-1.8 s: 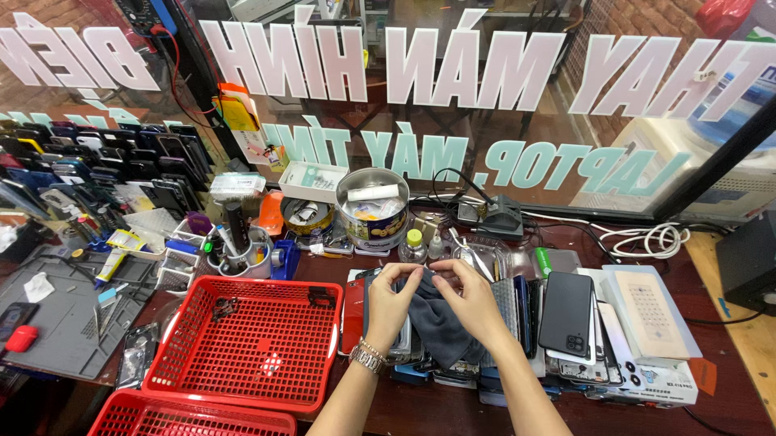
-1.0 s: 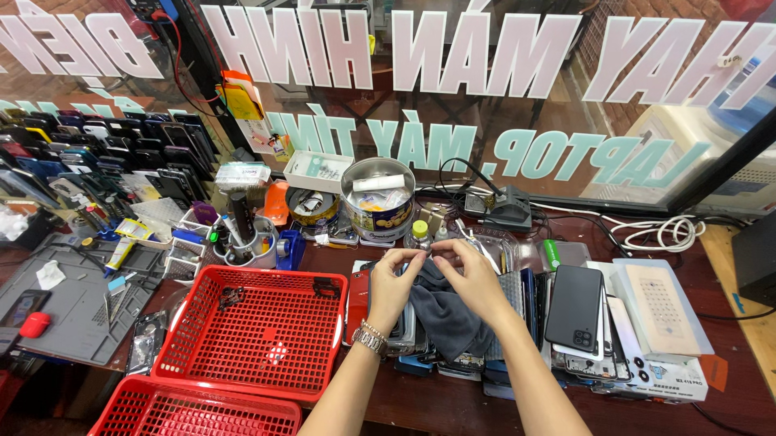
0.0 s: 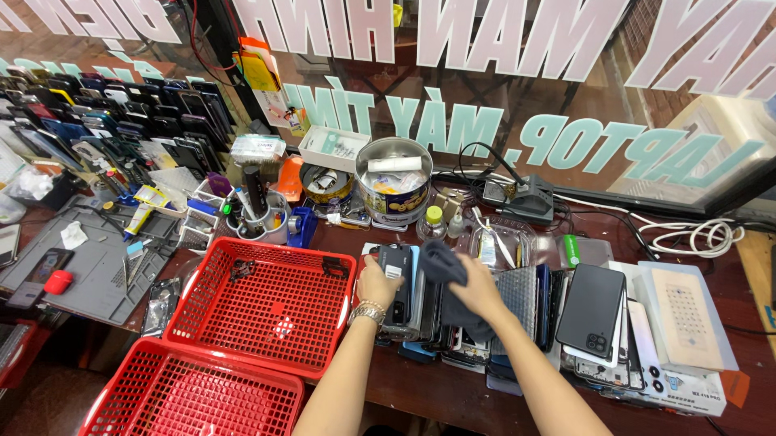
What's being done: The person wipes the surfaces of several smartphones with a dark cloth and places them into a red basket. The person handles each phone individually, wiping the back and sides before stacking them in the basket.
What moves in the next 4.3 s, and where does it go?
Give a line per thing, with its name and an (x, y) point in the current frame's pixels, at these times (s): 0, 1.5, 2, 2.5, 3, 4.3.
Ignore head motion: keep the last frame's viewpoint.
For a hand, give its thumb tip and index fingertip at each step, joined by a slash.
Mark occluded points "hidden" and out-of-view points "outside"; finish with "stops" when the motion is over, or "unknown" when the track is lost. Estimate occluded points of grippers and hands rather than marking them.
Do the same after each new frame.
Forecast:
dark grey cloth: (451, 285) (439, 250) (459, 309) (453, 293) stops
dark phone back cover with barcode label: (395, 281) (427, 247) (404, 254) (292, 270) (187, 280) (193, 276)
left hand: (402, 282)/(375, 265) (403, 241)/(415, 231) (399, 253)/(396, 243) (293, 278)/(292, 268) (211, 310)/(209, 310) (195, 318)/(191, 309)
right hand: (449, 286)/(455, 252) (446, 272)/(457, 240) (447, 269)/(451, 255) (360, 256)/(352, 253) (263, 279)/(262, 266) (215, 307)/(240, 276)

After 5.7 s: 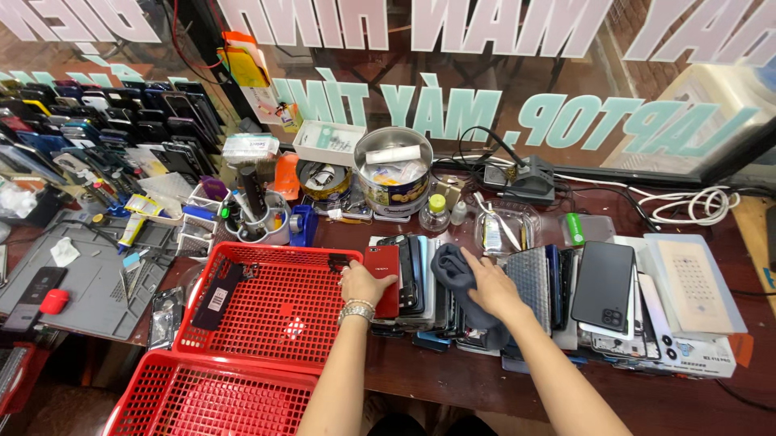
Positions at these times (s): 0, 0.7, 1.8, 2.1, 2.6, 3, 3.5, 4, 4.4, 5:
dark grey cloth: (461, 281) (435, 226) (457, 229) (451, 270) (469, 270) stops
red phone back cover: (383, 279) (415, 265) (418, 245) (396, 253) (342, 254) (256, 288) (221, 295) (222, 303) (228, 297) (229, 284)
left hand: (393, 280)/(356, 268) (404, 257)/(407, 241) (394, 234)/(401, 226) (391, 253)/(380, 233) (329, 278)/(331, 270) (243, 311)/(241, 303) (215, 316)/(212, 304) (231, 321)/(219, 326) (234, 318)/(233, 313) (319, 254)/(322, 247)
right hand: (470, 295)/(464, 249) (432, 228)/(440, 200) (460, 246)/(468, 219) (451, 295)/(458, 259) (359, 249)/(359, 236) (272, 282)/(276, 264) (232, 302)/(237, 281) (229, 304)/(241, 282) (232, 298)/(244, 278) (323, 248)/(318, 244)

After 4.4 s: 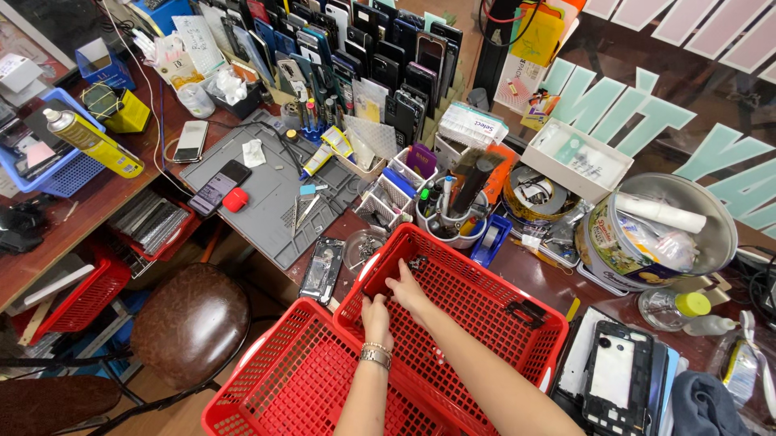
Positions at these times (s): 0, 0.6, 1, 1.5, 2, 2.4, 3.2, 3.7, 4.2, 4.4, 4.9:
dark grey cloth: (709, 407) (709, 407) outside (713, 395) (691, 333) (678, 369) (697, 416) (711, 419) stops
black phone inner frame: (618, 373) (618, 373) (631, 382) (716, 434) outside (718, 425) (669, 369) (610, 374) (458, 313) (436, 300) (397, 271)
left hand: (382, 297)/(378, 288) (513, 290)/(514, 280) (642, 388)/(599, 332) (700, 424)/(653, 335) (734, 396)/(725, 388) (638, 336)/(668, 340) (613, 325)/(610, 305) (574, 354)/(575, 326) (413, 317)/(414, 313) (396, 310)/(395, 306) (377, 302)/(368, 296)
right hand: (390, 279)/(404, 259) (537, 298)/(527, 286) outside/(757, 397) outside (738, 375)/(766, 354) outside/(742, 417) (728, 433)/(755, 404) (609, 317)/(602, 303) (490, 275)/(485, 270) (467, 266)/(465, 258) (425, 259)/(424, 233)

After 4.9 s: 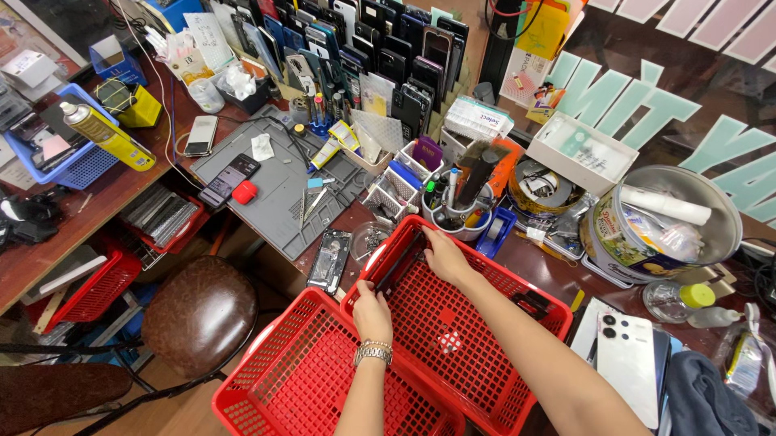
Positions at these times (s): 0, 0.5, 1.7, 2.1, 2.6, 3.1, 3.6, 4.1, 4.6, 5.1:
dark grey cloth: (701, 397) (701, 397) (677, 418) (693, 382) (709, 350) (687, 343) (721, 367) (738, 366) outside (710, 405)
pearly white phone back cover: (627, 366) (627, 366) (614, 353) (631, 377) (657, 414) (626, 363) (629, 321) (647, 334) (611, 333) (500, 300)
left hand: (378, 291)/(370, 286) (377, 285)/(367, 282) (613, 351)/(579, 324) (626, 318)/(640, 314) (678, 368)/(676, 334) (627, 302)/(647, 299) (619, 297)/(639, 286) (650, 314)/(648, 289) (620, 333)/(616, 299) (487, 309)/(482, 298)
right hand: (426, 250)/(425, 225) (425, 264)/(423, 239) outside/(701, 369) (702, 407)/(733, 363) (723, 368)/(753, 336) (679, 374)/(701, 337) (716, 386)/(739, 346) (737, 387)/(763, 348) (696, 378)/(710, 359) (531, 278)/(529, 268)

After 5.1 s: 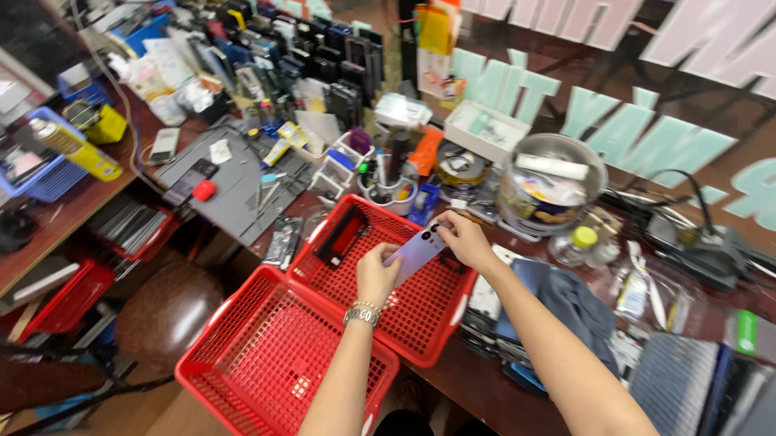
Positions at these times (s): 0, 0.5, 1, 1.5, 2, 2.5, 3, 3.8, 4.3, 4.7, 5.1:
dark grey cloth: (565, 309) (565, 309) (565, 309) (565, 309) (565, 309) (580, 335) (615, 320) (590, 313) (595, 311) (594, 318) (593, 357)
pearly white phone back cover: (416, 252) (359, 241) (351, 237) (353, 232) (356, 241) stops
glossy dark blue phone: (524, 312) (524, 312) (524, 312) (524, 312) (524, 312) (533, 307) (533, 297) (570, 282) (574, 279) (558, 292) (550, 298)
left hand: (401, 257)/(397, 250) (338, 253)/(337, 252) (329, 247)/(328, 239) (341, 246)/(329, 228) (473, 252)/(467, 247) (541, 306)/(504, 278) (534, 284)/(521, 278) (560, 270)/(575, 273) (565, 270)/(570, 258) (535, 256)/(565, 264) (529, 262)/(563, 281)
right hand: (439, 230)/(438, 223) (379, 231)/(376, 215) (370, 242)/(366, 224) (376, 254)/(373, 239) (476, 244)/(476, 230) (563, 345)/(584, 284) (618, 317)/(626, 292) (558, 310)/(596, 271) (568, 308)/(591, 267) (589, 298)/(600, 277) (580, 302)/(590, 292)

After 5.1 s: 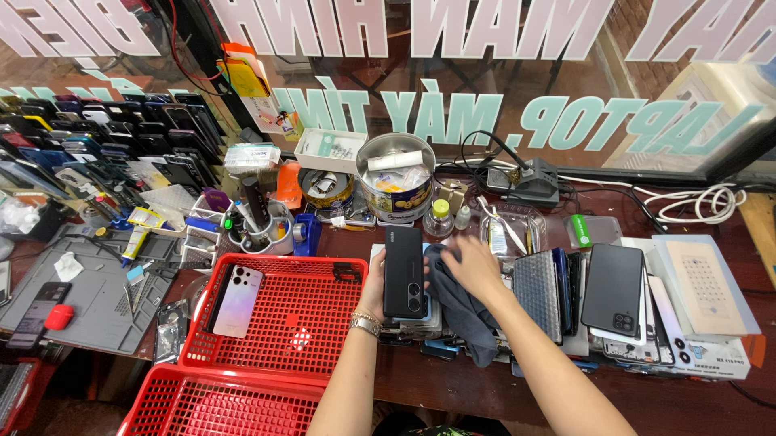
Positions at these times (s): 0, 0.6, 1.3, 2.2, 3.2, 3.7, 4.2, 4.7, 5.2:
dark grey cloth: (461, 303) (466, 309) (466, 309) (460, 298) (451, 249) (464, 266) (463, 276) (442, 238) (416, 255)
glossy dark blue phone: (404, 271) (409, 270) (411, 274) (404, 265) (432, 272) (424, 287) (403, 245) (422, 257) (386, 264)
left hand: (383, 248)/(417, 251) (390, 249)/(420, 254) (392, 245)/(429, 255) (374, 243)/(418, 246) (410, 241)/(444, 256) (399, 243)/(445, 274) (409, 237)/(400, 213) (421, 268)/(420, 244) (360, 239)/(375, 239)
right hand: (440, 262)/(447, 251) (418, 235)/(414, 225) (420, 234)/(412, 228) (447, 299)/(450, 251) (457, 254)/(447, 224) (454, 250)/(457, 228) (448, 250)/(457, 236) (443, 224)/(444, 209) (423, 275)/(418, 244)

